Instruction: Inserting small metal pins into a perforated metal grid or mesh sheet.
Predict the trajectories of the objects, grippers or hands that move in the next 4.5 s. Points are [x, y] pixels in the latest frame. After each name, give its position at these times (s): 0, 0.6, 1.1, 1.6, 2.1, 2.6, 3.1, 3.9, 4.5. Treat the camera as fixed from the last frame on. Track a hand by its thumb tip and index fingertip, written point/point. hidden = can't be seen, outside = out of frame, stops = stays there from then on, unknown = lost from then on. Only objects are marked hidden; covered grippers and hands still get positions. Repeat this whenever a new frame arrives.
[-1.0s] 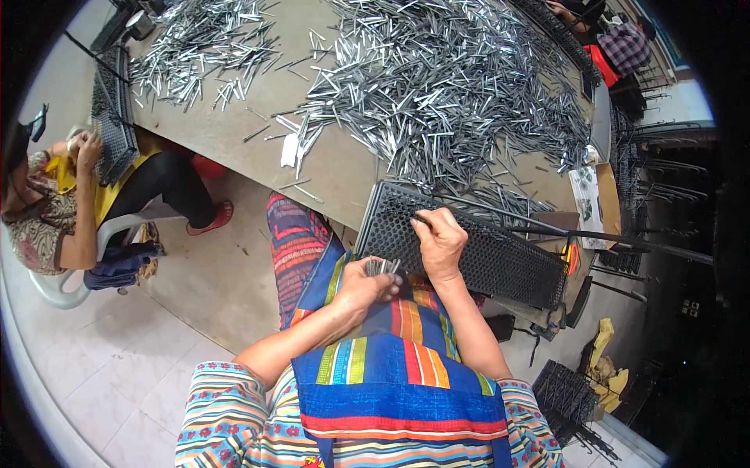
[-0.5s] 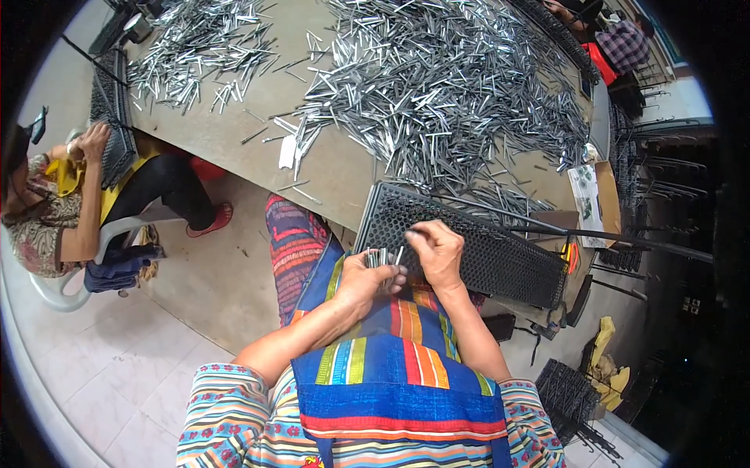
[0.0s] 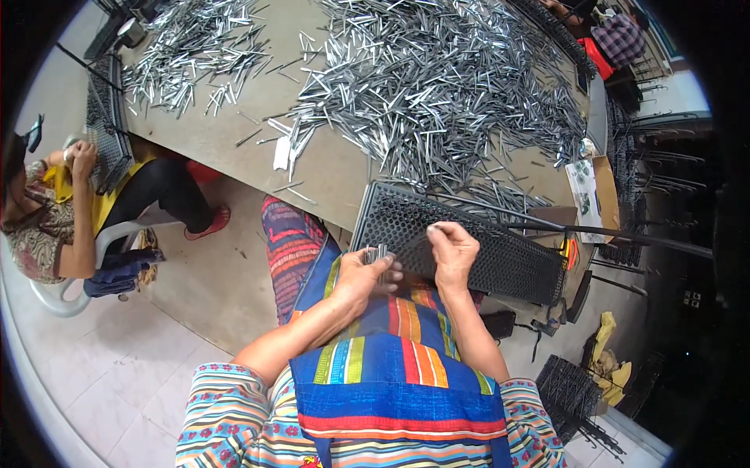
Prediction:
bunch of small metal pins: [376, 255] [382, 254] [384, 256] [386, 258] [389, 258] [401, 263] [439, 271] [421, 290] [420, 294]
left hand: [392, 262]/[394, 257] [394, 264]/[395, 257] [400, 264]/[403, 259] [401, 266]/[405, 261] [400, 266]/[403, 261] [411, 271]/[414, 267] [447, 280]/[447, 277] [427, 302]/[431, 296] [425, 304]/[428, 297]
right hand: [428, 231]/[428, 229] [425, 230]/[428, 226] [416, 235]/[419, 227] [404, 255]/[402, 252] [409, 257]/[410, 257] [420, 260]/[422, 261] [451, 271]/[450, 272] [461, 281]/[459, 282] [469, 294]/[467, 293]

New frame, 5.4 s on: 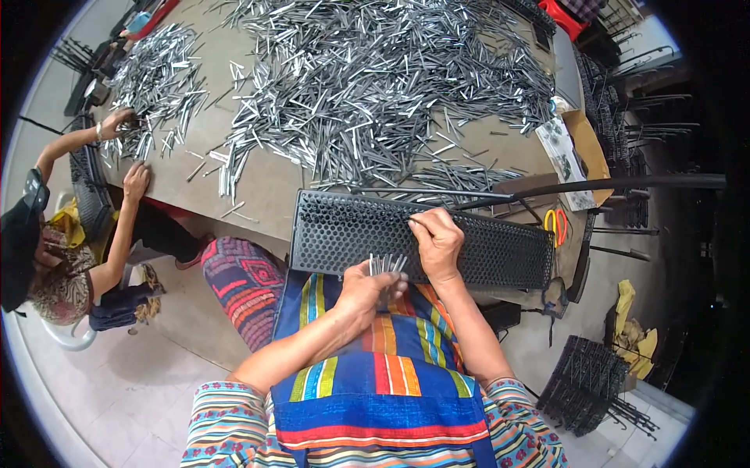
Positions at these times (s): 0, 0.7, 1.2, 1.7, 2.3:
single metal pin: hidden [409, 260] [407, 261] [421, 248] [421, 221]
right hand: [418, 222]/[418, 216] [414, 249]/[414, 248] [408, 255]/[408, 252] [427, 242]/[427, 241] [428, 225]/[429, 219]

